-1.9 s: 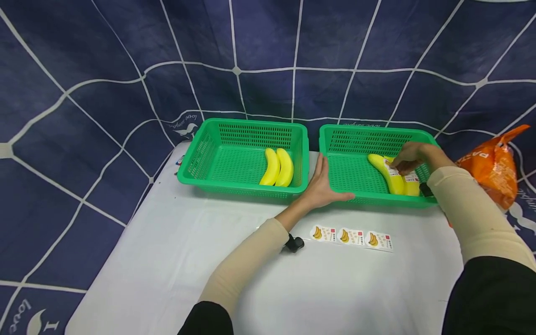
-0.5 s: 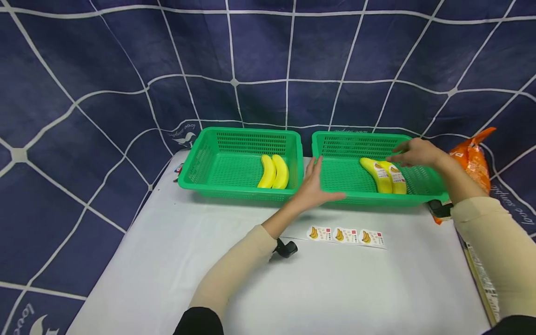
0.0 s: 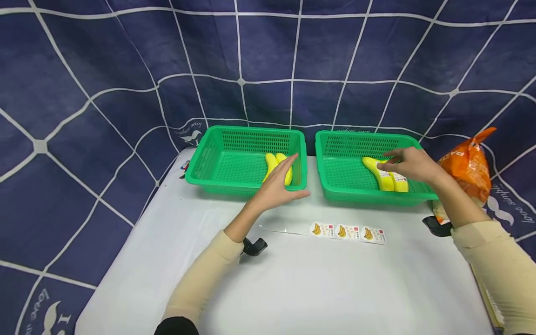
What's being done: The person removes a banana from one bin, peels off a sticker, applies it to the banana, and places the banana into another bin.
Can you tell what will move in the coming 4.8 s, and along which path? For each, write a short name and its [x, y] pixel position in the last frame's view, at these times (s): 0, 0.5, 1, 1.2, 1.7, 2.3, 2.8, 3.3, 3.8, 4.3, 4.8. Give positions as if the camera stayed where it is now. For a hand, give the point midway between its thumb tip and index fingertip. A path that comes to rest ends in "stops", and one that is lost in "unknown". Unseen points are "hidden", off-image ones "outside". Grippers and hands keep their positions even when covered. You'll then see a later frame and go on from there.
left hand: [304, 173] [272, 165] [211, 163] [196, 164] [194, 167] stops
right hand: [381, 162] [362, 169] [353, 180] [353, 182] [358, 187] [357, 187] [337, 179] [303, 166] [280, 155] [268, 142] [259, 137]

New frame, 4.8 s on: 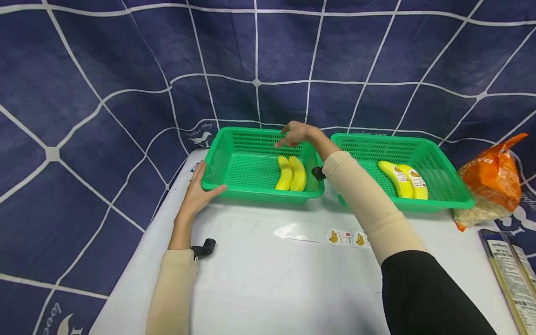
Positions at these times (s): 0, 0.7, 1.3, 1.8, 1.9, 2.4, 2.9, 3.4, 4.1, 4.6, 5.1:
yellow banana: [286, 173] [286, 175] [282, 174] [281, 174] [281, 173] [282, 171] [286, 165] [297, 157] [327, 179] [344, 211] [340, 259]
right hand: [274, 139] [278, 162] [276, 165] [276, 166] [276, 164] [278, 162] [284, 152] [295, 145] [323, 166] [340, 198] [335, 244]

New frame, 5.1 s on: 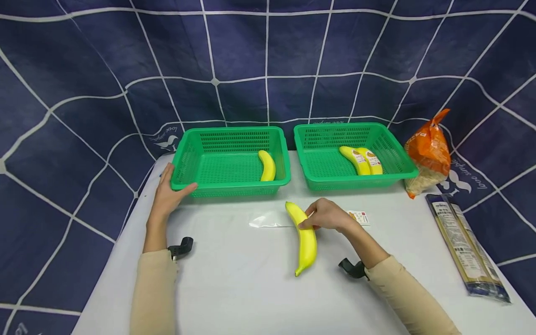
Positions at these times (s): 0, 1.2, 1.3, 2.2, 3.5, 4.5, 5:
yellow banana: [307, 238] [308, 260] stops
right hand: [301, 225] [303, 248] [303, 247] [303, 248] [306, 240] [296, 221] [294, 221]

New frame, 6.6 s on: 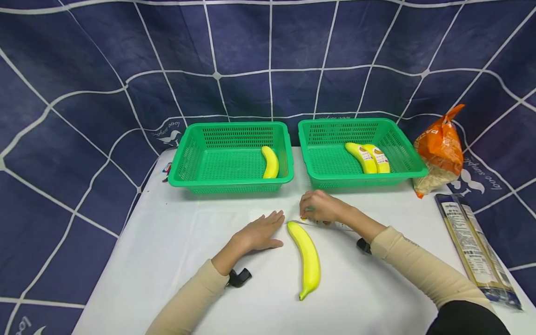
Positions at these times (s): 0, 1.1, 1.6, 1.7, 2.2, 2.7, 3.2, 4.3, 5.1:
banana label sticker: [306, 220] [324, 210] [322, 201] [324, 200] [322, 219] [317, 234] [312, 245] [311, 249] [310, 250]
sticker backing strip: [308, 222] [318, 216] [320, 210] [319, 209] [310, 203] [309, 197] stops
right hand: [298, 219] [319, 207] [327, 194] [328, 194] [322, 208] [314, 223] [307, 234] [305, 238] [304, 239]

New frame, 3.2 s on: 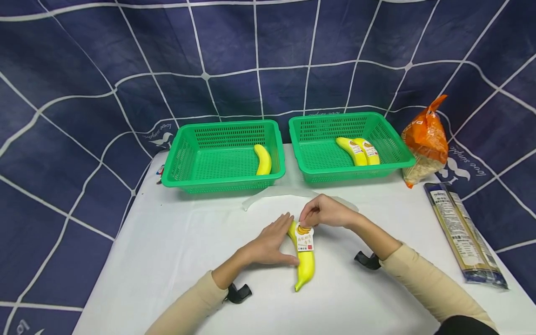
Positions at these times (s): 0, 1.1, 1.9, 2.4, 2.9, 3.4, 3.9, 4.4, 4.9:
right hand: [299, 228] [297, 231] [297, 233] [297, 232] [296, 232] [298, 229] [302, 232] [306, 239] [309, 250]

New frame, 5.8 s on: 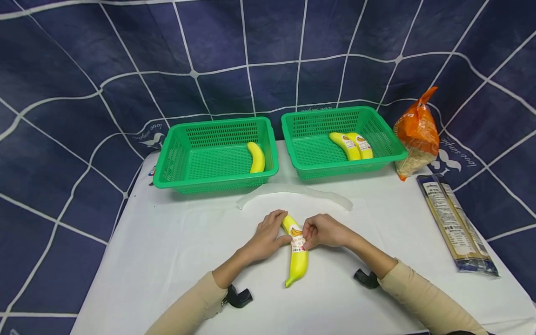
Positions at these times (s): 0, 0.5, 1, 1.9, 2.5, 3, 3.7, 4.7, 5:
yellow banana: [299, 249] [299, 249] [300, 249] [298, 250] [298, 250] [299, 251] [300, 252] [321, 241] [336, 220]
banana label sticker: [297, 238] [297, 239] [297, 239] [296, 240] [296, 240] [297, 241] [297, 241] [317, 231] [331, 209]
left hand: [288, 227] [287, 225] [287, 225] [284, 224] [298, 172] [302, 155] stops
right hand: [303, 248] [303, 248] [298, 237] [293, 235] [293, 235] [293, 237] [294, 238] [313, 225] [326, 202]

